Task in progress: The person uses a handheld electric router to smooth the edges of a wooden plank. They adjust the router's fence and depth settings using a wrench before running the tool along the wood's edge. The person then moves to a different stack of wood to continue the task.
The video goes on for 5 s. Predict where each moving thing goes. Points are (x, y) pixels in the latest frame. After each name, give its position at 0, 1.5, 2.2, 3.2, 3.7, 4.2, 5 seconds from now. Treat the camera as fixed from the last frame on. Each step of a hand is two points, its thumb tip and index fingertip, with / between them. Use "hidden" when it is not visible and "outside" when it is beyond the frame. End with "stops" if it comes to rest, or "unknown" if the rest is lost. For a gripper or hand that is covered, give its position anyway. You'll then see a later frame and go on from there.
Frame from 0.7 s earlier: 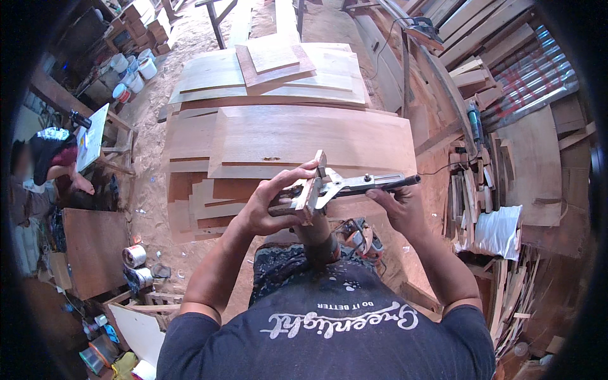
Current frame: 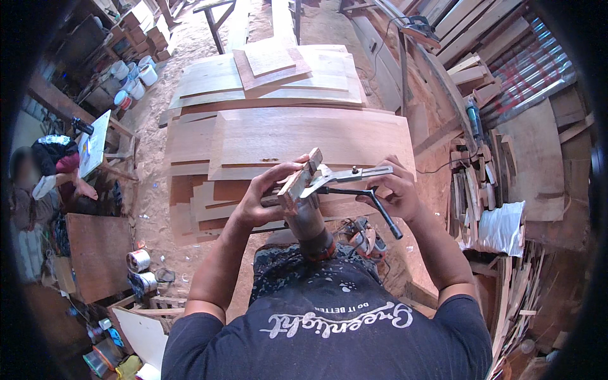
handheld electric router with fence: (308, 211) (316, 201) (328, 219) (377, 221) (441, 253) (428, 273) (505, 335)
black Y-shaped socket wrench: (374, 199) (387, 198) (410, 221) (439, 313) outside outside outside
black router power cord: hidden hidden hidden (384, 264) hidden hidden (385, 312)
left hand: (294, 216)/(303, 165) (305, 221)/(319, 173) (305, 241)/(320, 194) (376, 203)/(387, 166) (434, 238)/(454, 213) (429, 276)/(452, 253) (291, 235)/(284, 235)
right hand: (362, 200)/(372, 188) (373, 207)/(382, 163) (366, 224)/(387, 172) (420, 303)/(417, 298) outside/(383, 379) (378, 280)/(405, 263) (511, 337)/(508, 332)

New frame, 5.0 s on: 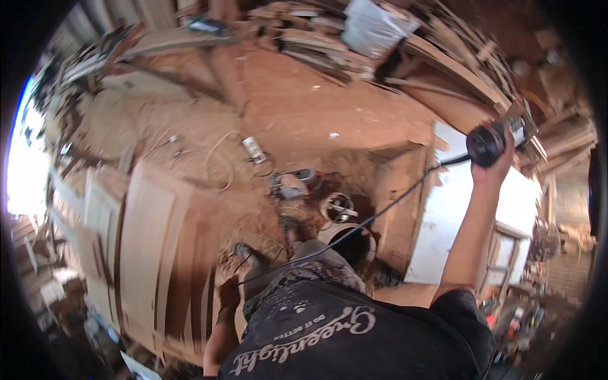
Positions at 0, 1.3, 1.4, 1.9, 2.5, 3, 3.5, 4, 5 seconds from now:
handheld electric router with fence: (494, 141) (468, 226) (460, 227) (446, 205) stops
white power strip: (254, 150) (254, 150) (254, 150) (254, 150) (254, 150) (254, 150) (254, 150) (254, 150) (297, 188)
black router power cord: (366, 222) (342, 216) (348, 226) (331, 259) (348, 255) (355, 176) (336, 220) (320, 224) (290, 214)
left hand: (239, 278)/(238, 281) (342, 209)/(329, 211) (348, 222)/(336, 220) (327, 264)/(321, 260) (351, 266)/(339, 256) (311, 271)/(295, 277) (288, 193)/(278, 190) (258, 171)/(251, 159) (275, 212)/(277, 210)
right hand: (506, 127)/(494, 123) (459, 223)/(466, 226) (407, 203)/(407, 203) (426, 198)/(441, 191) (314, 206)/(310, 220) (418, 69)/(418, 72) (458, 143)/(444, 142) (327, 234)/(318, 238) (318, 193)/(307, 195)

